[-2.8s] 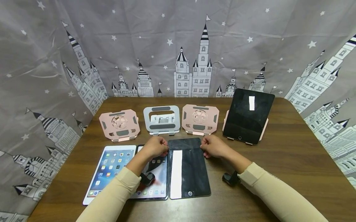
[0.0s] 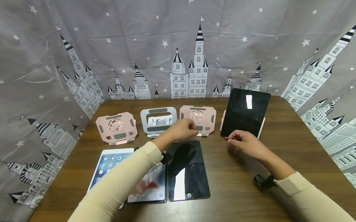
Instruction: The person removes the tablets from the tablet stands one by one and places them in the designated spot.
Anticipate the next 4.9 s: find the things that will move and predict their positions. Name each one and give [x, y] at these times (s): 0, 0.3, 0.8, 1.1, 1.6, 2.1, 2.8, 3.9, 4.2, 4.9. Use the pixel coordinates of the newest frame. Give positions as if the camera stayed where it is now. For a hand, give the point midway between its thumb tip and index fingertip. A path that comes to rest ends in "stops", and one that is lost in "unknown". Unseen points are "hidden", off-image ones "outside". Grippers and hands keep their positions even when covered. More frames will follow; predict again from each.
large black tablet: [245, 115] [245, 115] [245, 115] [245, 115] [245, 117] [245, 116] [246, 117] [243, 124] [239, 131] [235, 143]
left hand: [196, 132] [211, 125] [225, 111] [227, 106] [232, 100] [233, 97] [232, 98] [227, 107] [223, 112] [216, 125]
right hand: [230, 142] [247, 135] [271, 118] [273, 111] [271, 106] [270, 107] [272, 108] [268, 112] [264, 117] [254, 126]

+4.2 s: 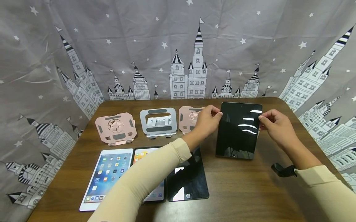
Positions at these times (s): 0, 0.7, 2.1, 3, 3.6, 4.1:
large black tablet: [238, 131] [234, 144] [226, 158] [225, 163] [223, 167] [223, 169]
left hand: [222, 113] [215, 125] [207, 140] [203, 148] [202, 151] [200, 152]
right hand: [262, 117] [253, 127] [243, 140] [238, 147] [237, 151] [237, 153]

